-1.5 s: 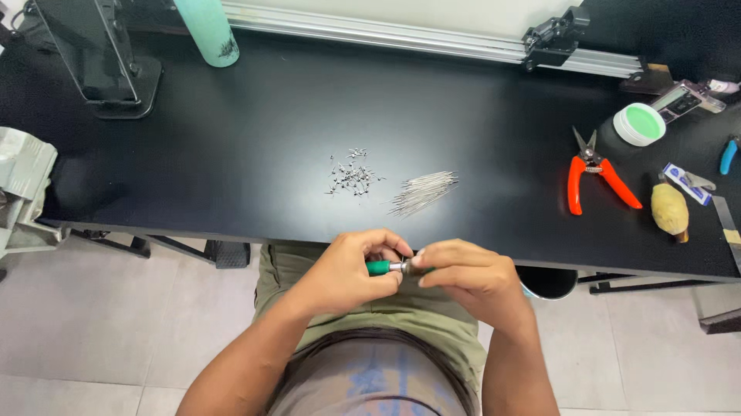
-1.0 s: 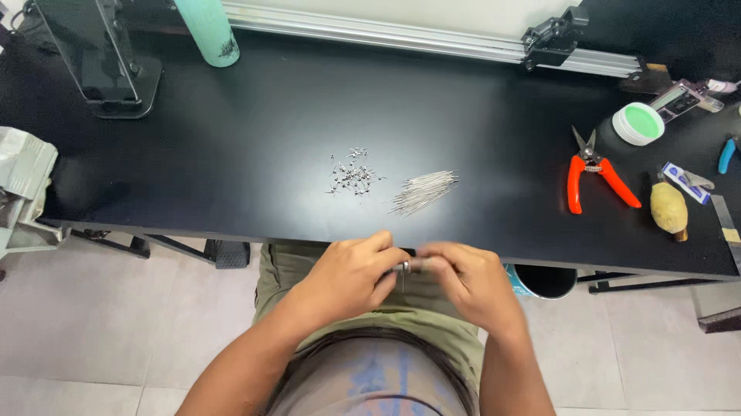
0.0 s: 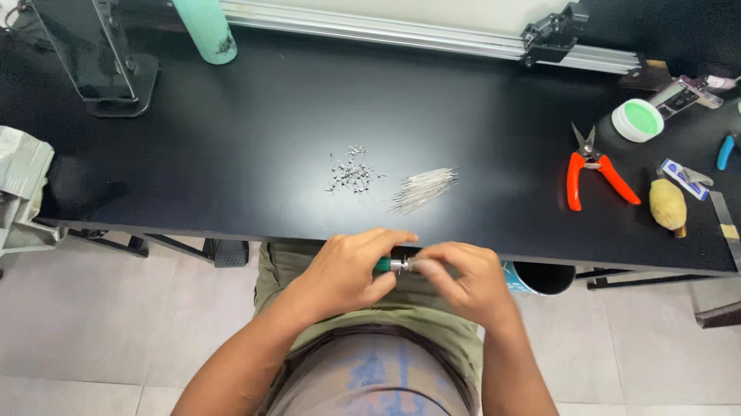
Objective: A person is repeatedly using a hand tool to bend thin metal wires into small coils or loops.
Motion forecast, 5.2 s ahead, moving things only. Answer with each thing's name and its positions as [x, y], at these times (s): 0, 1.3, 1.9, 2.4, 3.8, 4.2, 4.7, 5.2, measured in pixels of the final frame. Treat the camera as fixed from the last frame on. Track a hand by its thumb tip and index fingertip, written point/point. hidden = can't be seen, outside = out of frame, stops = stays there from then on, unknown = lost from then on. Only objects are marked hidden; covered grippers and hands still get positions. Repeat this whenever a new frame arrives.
green-handled mandrel tool with thin pin: [388, 265] [379, 255] [387, 265] [382, 255] [391, 268] [392, 268] [382, 253] [336, 213]
green-handled winding tool with metal socket: [416, 265] hidden [449, 230] [436, 255] [422, 269] [423, 268] [452, 242] hidden
thin metal wire: hidden hidden [407, 260] [399, 248] [403, 276] [406, 271] [399, 254] hidden
left hand: [390, 270]/[412, 240] [398, 256]/[410, 243] [401, 272]/[414, 252] [398, 263]/[399, 240] [393, 270]/[406, 263] [393, 273]/[413, 259] [396, 276]/[407, 207] [363, 212]/[360, 185]
right hand: [419, 260]/[417, 263] [448, 192]/[444, 201] [446, 241]/[430, 215] [435, 263]/[433, 253] [422, 273]/[416, 265] [424, 272]/[419, 261] [448, 252]/[440, 231] [435, 193]/[438, 196]

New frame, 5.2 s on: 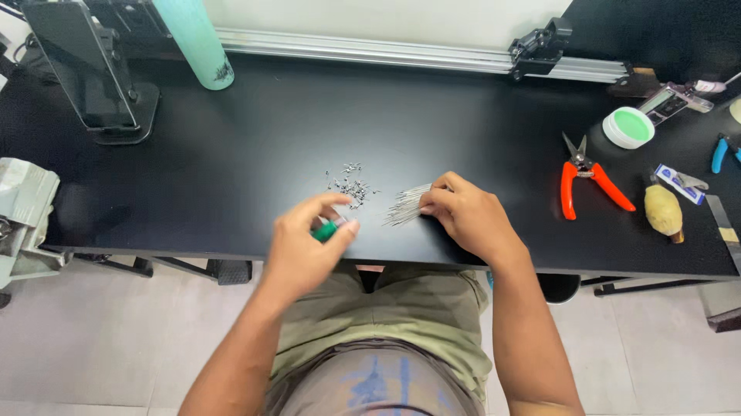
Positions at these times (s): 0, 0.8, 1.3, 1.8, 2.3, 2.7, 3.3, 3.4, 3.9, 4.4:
green-handled mandrel tool with thin pin: [328, 230] [383, 288] [379, 273] [376, 276] [370, 267] [376, 274] [391, 283] [394, 286] [389, 284] [381, 287]
green-handled winding tool with metal socket: hidden hidden [432, 271] [426, 272] [429, 268] [427, 270] [424, 285] [425, 286] [416, 280] [414, 287]
thin metal wire: hidden [411, 282] [394, 259] [394, 268] [388, 259] [394, 267] [408, 270] [407, 279] [398, 290] [397, 289]
left hand: [355, 228]/[351, 202] [401, 296]/[416, 279] [394, 280]/[397, 259] [391, 285]/[396, 264] [387, 274]/[390, 250] [392, 280]/[397, 258] [403, 294]/[397, 273] [400, 296]/[415, 269] [387, 285]/[392, 282] [382, 291]/[393, 284]
right hand: [426, 206]/[429, 209] [426, 259]/[423, 264] [433, 279]/[431, 268] [434, 277]/[427, 274] [435, 274]/[431, 267] [432, 278]/[429, 272] [437, 262]/[437, 307] [434, 262]/[436, 310] [421, 276]/[414, 271] [412, 293]/[406, 284]

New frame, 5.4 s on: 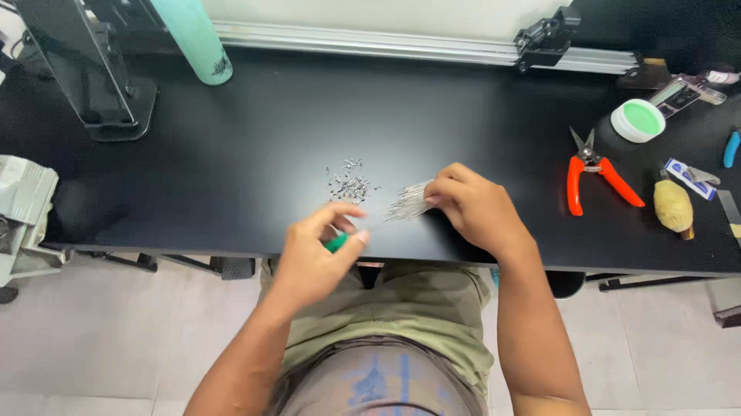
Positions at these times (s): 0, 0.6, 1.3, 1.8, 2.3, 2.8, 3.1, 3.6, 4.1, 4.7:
green-handled mandrel tool with thin pin: [339, 242] [383, 288] [381, 276] [390, 284] [390, 283] [382, 285] [385, 283] [319, 209] [374, 272] [381, 277]
green-handled winding tool with metal socket: hidden hidden [423, 273] [422, 284] [415, 281] [412, 284] [414, 282] hidden hidden [445, 248]
thin metal wire: hidden [411, 286] [400, 269] [406, 281] [397, 288] [394, 288] [403, 283] hidden hidden hidden
left hand: [363, 237]/[363, 214] [404, 296]/[419, 281] [396, 282]/[400, 261] [397, 294]/[409, 273] [385, 285]/[391, 283] [381, 292]/[392, 283] [387, 287]/[409, 245] [347, 206]/[329, 186] [397, 277]/[410, 261] [396, 286]/[405, 263]
right hand: [432, 199]/[434, 199] [422, 268]/[426, 272] [437, 279]/[426, 274] [430, 263]/[437, 307] [426, 271]/[415, 272] [415, 298]/[409, 284] [421, 270]/[417, 294] [437, 209]/[430, 202] [439, 212]/[440, 219] [443, 262]/[431, 235]

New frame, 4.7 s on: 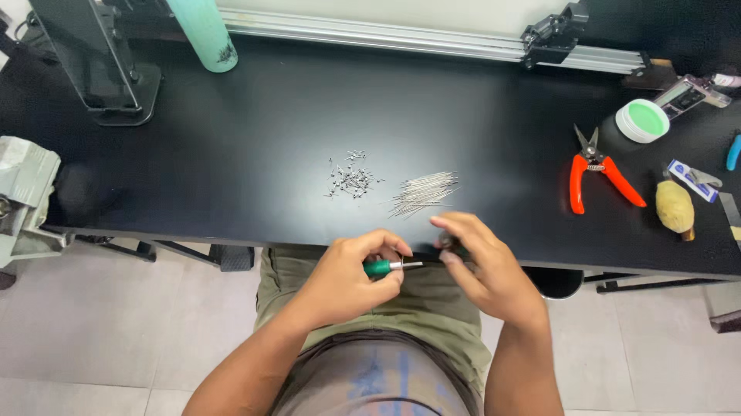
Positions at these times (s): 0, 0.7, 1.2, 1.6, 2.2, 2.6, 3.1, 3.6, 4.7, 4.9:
green-handled mandrel tool with thin pin: [382, 267] [383, 272] [385, 272] [388, 274] [388, 272] [325, 199] [374, 262] [397, 277] [385, 271] [392, 271]
green-handled winding tool with metal socket: [447, 240] [419, 275] [418, 273] [421, 276] [417, 272] [458, 202] hidden hidden [417, 271] [422, 273]
thin metal wire: [402, 261] [403, 292] [400, 283] [406, 273] [406, 272] hidden hidden hidden hidden hidden
left hand: [396, 276]/[406, 254] [395, 288]/[400, 262] [391, 276]/[409, 254] [392, 281]/[413, 259] [390, 280]/[411, 232] [348, 197]/[333, 170] [398, 265]/[407, 252] [400, 282]/[416, 266] [398, 281]/[405, 262] [401, 282]/[398, 262]
right hand: [445, 255]/[433, 227] [421, 278]/[423, 278] [420, 279]/[416, 268] [425, 268]/[423, 280] [424, 263]/[417, 278] [448, 210]/[443, 194] [442, 192]/[440, 198] [425, 254]/[425, 263] [429, 277]/[425, 291] [430, 267]/[433, 278]

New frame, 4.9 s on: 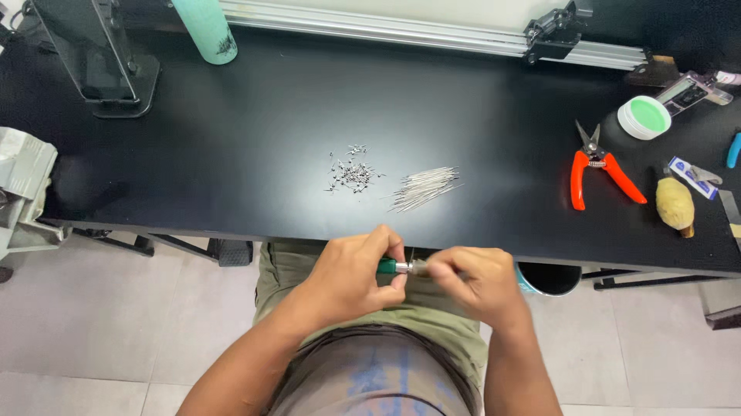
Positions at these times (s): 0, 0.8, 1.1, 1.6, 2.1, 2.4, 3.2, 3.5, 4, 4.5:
green-handled mandrel tool with thin pin: [390, 266] [388, 269] [388, 269] [384, 261] [323, 195] [362, 246] [392, 259] [382, 267] stops
green-handled winding tool with metal socket: [420, 268] [420, 269] [418, 269] [426, 260] hidden hidden hidden hidden [446, 247] [418, 262]
thin metal wire: [412, 258] [401, 276] [399, 273] [401, 260] hidden hidden hidden hidden hidden hidden
thin metal wire: hidden hidden hidden hidden hidden hidden hidden [411, 261] [400, 251] [406, 247]
left hand: [399, 277]/[397, 257] [390, 272]/[402, 265] [386, 273]/[398, 268] [392, 276]/[407, 221] [357, 192]/[341, 168] [389, 248]/[394, 233] [398, 262]/[410, 253] [400, 272]/[418, 254] [397, 270]/[403, 249] [398, 270]/[404, 253]
right hand: [429, 262]/[432, 273] [422, 277]/[415, 267] [417, 278]/[414, 268] [430, 265]/[423, 251] [432, 194]/[433, 193] [438, 190]/[439, 188] [440, 190]/[440, 198] [423, 240]/[425, 247] [442, 257]/[433, 233] [429, 271]/[425, 280]

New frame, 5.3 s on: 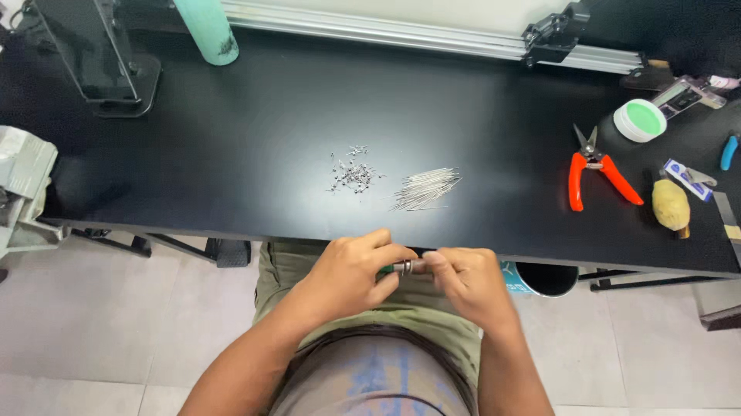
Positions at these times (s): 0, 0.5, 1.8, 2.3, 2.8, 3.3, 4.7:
green-handled mandrel tool with thin pin: [390, 268] [389, 269] [364, 244] [389, 270] [384, 256] [390, 266] [392, 271]
green-handled winding tool with metal socket: [420, 267] [420, 269] hidden hidden [439, 257] [426, 268] [423, 273]
thin metal wire: hidden hidden hidden [417, 267] [400, 247] [409, 288] [411, 273]
left hand: [392, 273]/[408, 259] [388, 275]/[401, 268] [388, 245]/[394, 228] [410, 278]/[422, 265] [399, 269]/[405, 243] [403, 281]/[405, 254] [394, 276]/[417, 241]
right hand: [427, 249]/[440, 286] [419, 281]/[417, 266] [441, 186]/[440, 191] [426, 253]/[427, 256] [438, 265]/[434, 250] [431, 272]/[431, 268] [429, 256]/[431, 291]

